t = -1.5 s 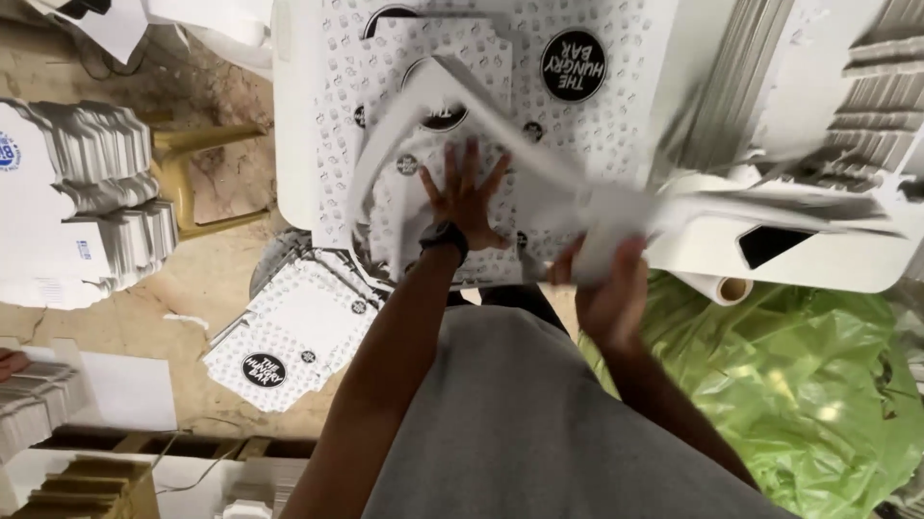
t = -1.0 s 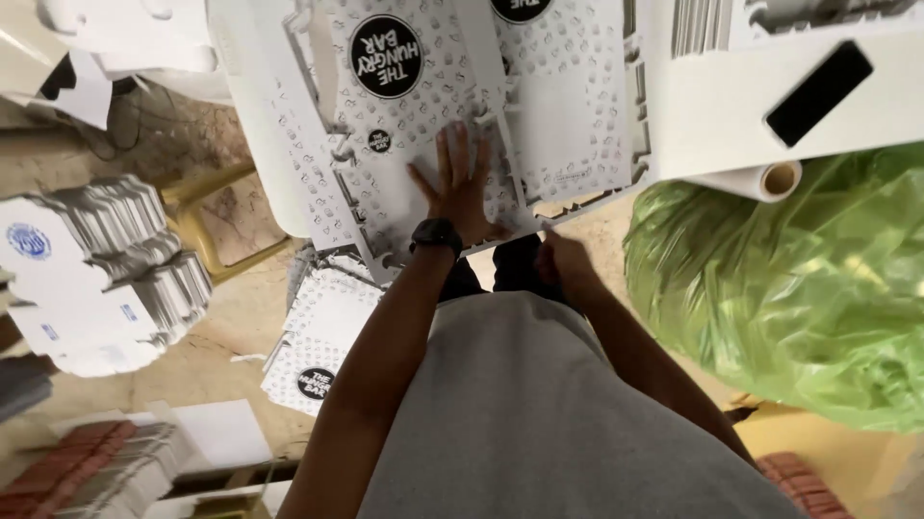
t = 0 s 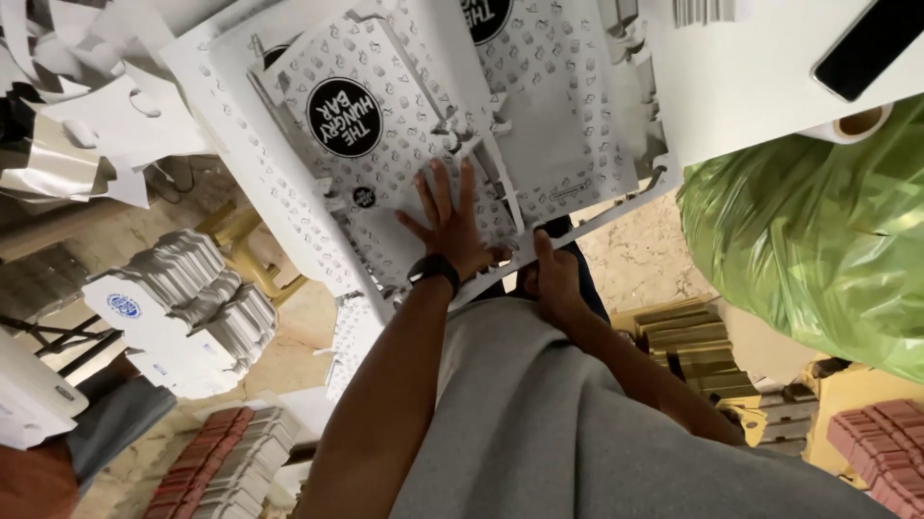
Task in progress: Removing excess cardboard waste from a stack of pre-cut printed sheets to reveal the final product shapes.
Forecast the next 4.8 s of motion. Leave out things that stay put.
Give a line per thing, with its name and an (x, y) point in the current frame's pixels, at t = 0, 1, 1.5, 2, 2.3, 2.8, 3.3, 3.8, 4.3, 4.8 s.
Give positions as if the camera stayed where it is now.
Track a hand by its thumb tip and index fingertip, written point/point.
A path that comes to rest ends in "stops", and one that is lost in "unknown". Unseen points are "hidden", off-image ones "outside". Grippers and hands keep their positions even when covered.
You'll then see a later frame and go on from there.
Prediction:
white cardboard cut-out frame bundle: (469, 130) (475, 158) (461, 131) (448, 149) (457, 142) (452, 156) (462, 143) (458, 148) (469, 140) (474, 128)
left hand: (510, 248)/(464, 161) (481, 212)/(467, 169) (384, 215)/(348, 147) (326, 227)/(313, 172) (339, 217)/(328, 180) (332, 226)/(320, 181) (343, 204)/(333, 169) (328, 214)/(314, 179) (361, 217)/(341, 180) (349, 221)/(339, 179)
right hand: (541, 228)/(533, 267) (502, 267)/(505, 262) (523, 249)/(524, 278) (513, 246)/(521, 285) (512, 247)/(522, 282) (513, 246)/(522, 276) (516, 247)/(529, 264) (516, 244)/(527, 258) (521, 241)/(529, 257) (603, 226)/(612, 214)

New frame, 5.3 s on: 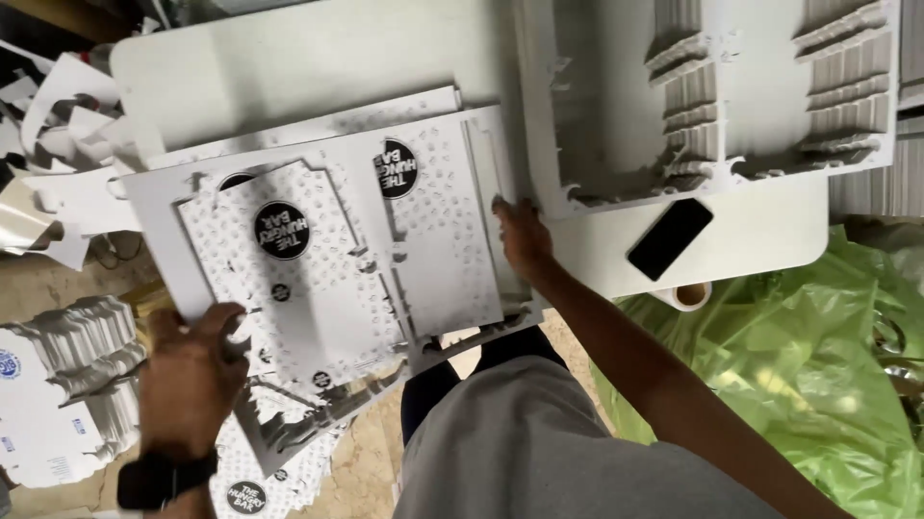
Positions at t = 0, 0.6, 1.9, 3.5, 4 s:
white cardboard cut-out frame bundle: (372, 259) (412, 314) (789, 69) (718, 44) (718, 44)
bundle of printed die-cut box blanks: (306, 281) (306, 281) (306, 281) (312, 270) outside
left hand: (231, 352)/(240, 303) (282, 459)/(300, 397) (567, 95)/(572, 63) (360, 338)/(375, 339) outside
right hand: (505, 209)/(501, 204) (567, 275)/(537, 246) outside (710, 137)/(724, 93) (370, 369)/(357, 345)

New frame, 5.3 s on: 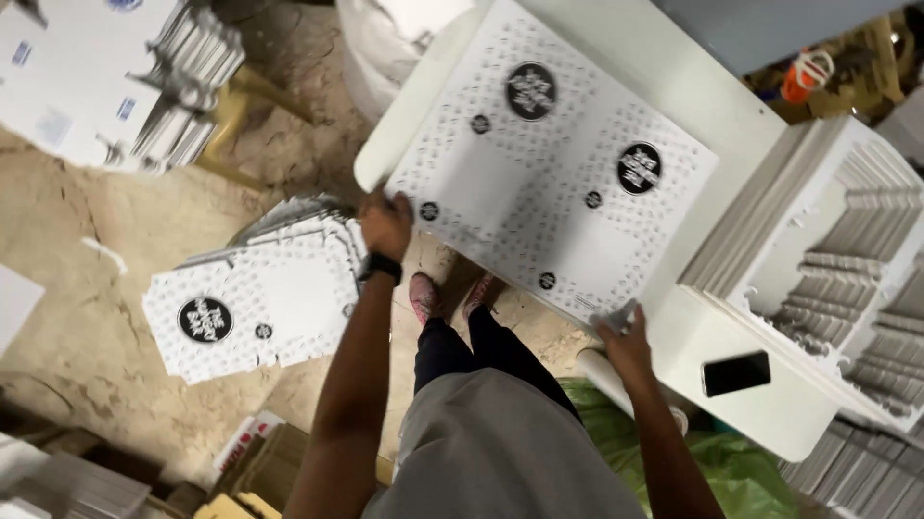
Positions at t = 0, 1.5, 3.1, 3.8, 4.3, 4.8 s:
batch of printed pre-cut cardboard sheets: (549, 166) (559, 196) (574, 168) (527, 173) (525, 181) (516, 176)
left hand: (396, 187)/(378, 179) (401, 229)/(347, 243) (457, 216)/(433, 203) (452, 257)/(439, 269) (530, 290)/(512, 298) (515, 293)/(495, 303)
right hand: (592, 322)/(634, 304) (629, 291)/(629, 297) unknown

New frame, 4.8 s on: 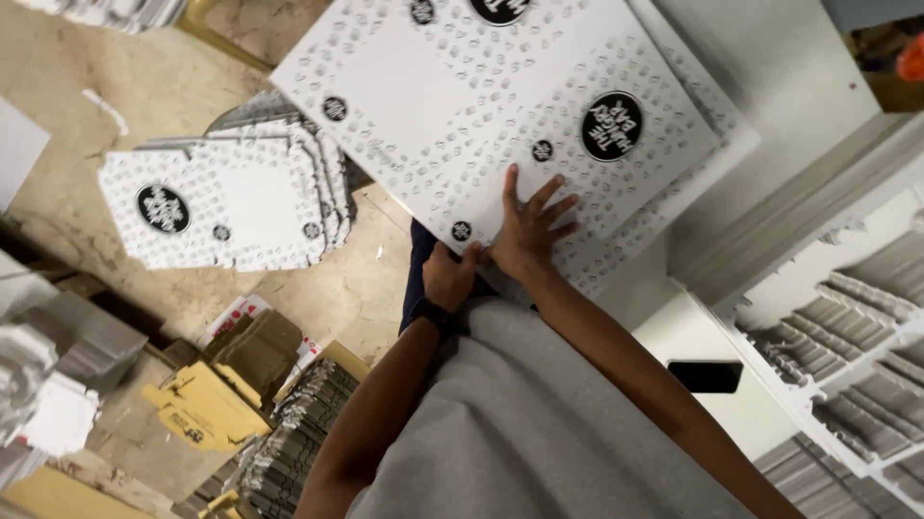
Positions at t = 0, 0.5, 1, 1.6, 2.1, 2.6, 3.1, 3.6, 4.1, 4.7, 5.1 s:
batch of printed pre-cut cardboard sheets: (498, 104) (499, 102) (511, 108) (533, 109) (529, 125) (528, 115) (526, 111) (518, 106) (510, 94) (502, 95) (556, 76)
left hand: (474, 242)/(455, 248) (473, 251)/(464, 253) (482, 257)/(456, 279) (519, 292)/(593, 253) (511, 276)/(584, 241) (522, 290)/(589, 242) (522, 255)/(588, 240) (507, 268)/(584, 237) (544, 186)/(568, 149) (658, 163)/(649, 59) (594, 193)/(634, 100)
right hand: (483, 249)/(517, 170) (504, 239)/(513, 169) (533, 243)/(544, 220) (531, 296)/(484, 299) (521, 292)/(479, 301) (522, 288)/(491, 301) (512, 276)/(485, 304) (519, 286)/(501, 305) (624, 159)/(637, 187) (632, 167)/(634, 186) (684, 153)/(659, 167)

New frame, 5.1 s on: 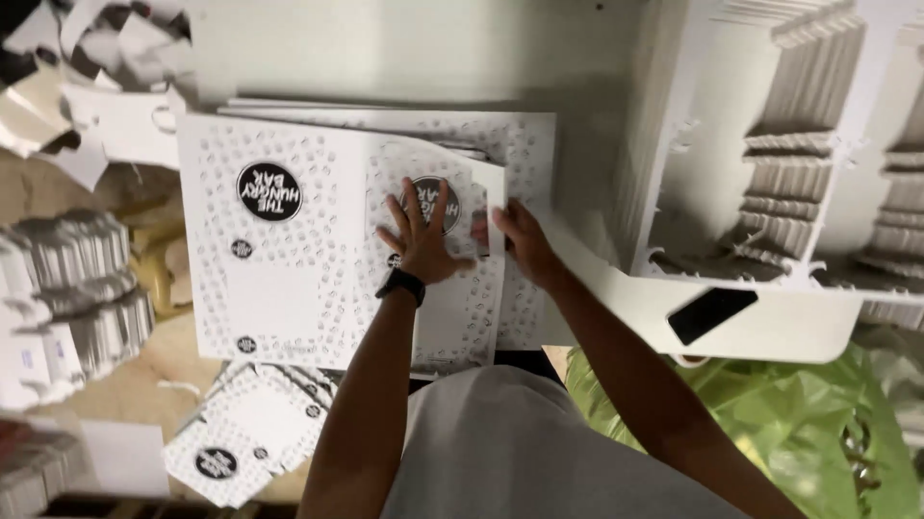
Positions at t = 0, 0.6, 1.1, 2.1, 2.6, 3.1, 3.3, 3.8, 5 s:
batch of printed pre-cut cardboard sheets: (346, 245) (344, 222) (328, 240) (285, 265) (236, 247) (131, 316) (183, 271) (349, 244) (342, 272)
left hand: (476, 261)/(444, 180) (482, 267)/(444, 190) (425, 212)/(395, 159) (329, 184)/(324, 180) (294, 232)/(289, 246) (150, 368)/(149, 381) (238, 243)/(233, 247) (316, 377)/(318, 380) (378, 366)/(373, 364)
right hand: (489, 213)/(491, 224) (505, 221)/(509, 257) (471, 212)/(476, 204) (340, 228)/(351, 257) (359, 262)/(374, 274) (332, 258)/(354, 273) (351, 265)/(364, 283) (379, 313)/(388, 331) (350, 380)/(390, 388)

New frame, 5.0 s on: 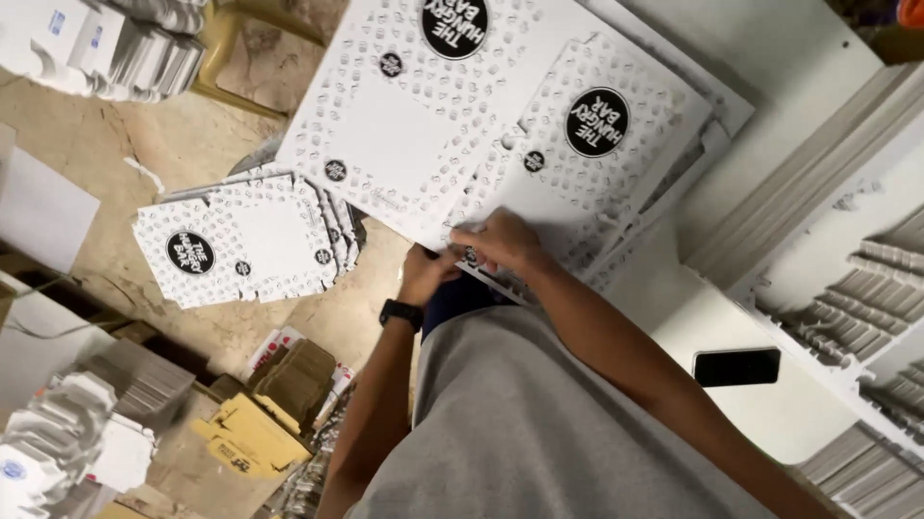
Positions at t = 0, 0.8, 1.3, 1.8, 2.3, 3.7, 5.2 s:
batch of printed pre-cut cardboard sheets: (491, 130) (492, 133) (495, 115) (497, 97) (493, 90) (492, 115) (492, 115)
bundle of printed die-cut box blanks: (570, 170) (570, 170) (570, 170) (570, 170) (570, 170) (619, 425) hidden
left hand: (458, 242)/(442, 241) (411, 206)/(414, 229) (429, 200)/(420, 246) (500, 253)/(479, 248) (529, 276)/(533, 254) (428, 353)/(451, 306) unknown
right hand: (447, 235)/(478, 265) (440, 240)/(474, 254) (472, 226)/(478, 244) (574, 277)/(599, 292) (591, 293)/(590, 279) (786, 496)/(803, 464) (819, 470)/(819, 470)

